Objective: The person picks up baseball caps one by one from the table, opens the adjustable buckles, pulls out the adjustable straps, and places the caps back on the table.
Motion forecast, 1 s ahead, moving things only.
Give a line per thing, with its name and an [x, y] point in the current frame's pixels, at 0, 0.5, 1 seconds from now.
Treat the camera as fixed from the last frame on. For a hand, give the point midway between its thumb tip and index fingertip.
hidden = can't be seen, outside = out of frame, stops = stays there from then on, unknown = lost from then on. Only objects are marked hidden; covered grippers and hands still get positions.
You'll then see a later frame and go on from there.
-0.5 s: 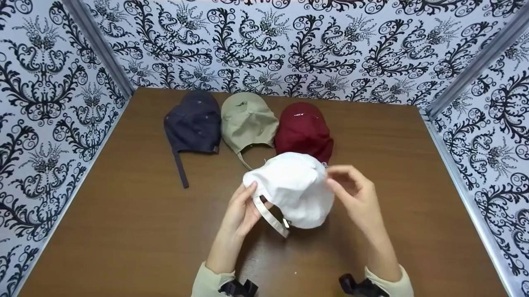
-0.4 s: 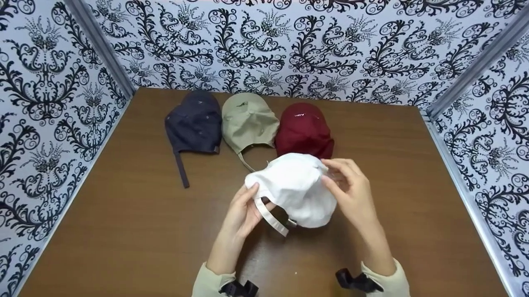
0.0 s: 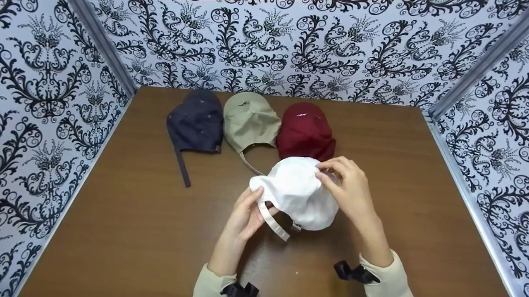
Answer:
white baseball cap: [300, 191] [326, 199] [356, 204]
left hand: [267, 187] [282, 202] [277, 203]
right hand: [318, 173] [351, 179] [381, 193]

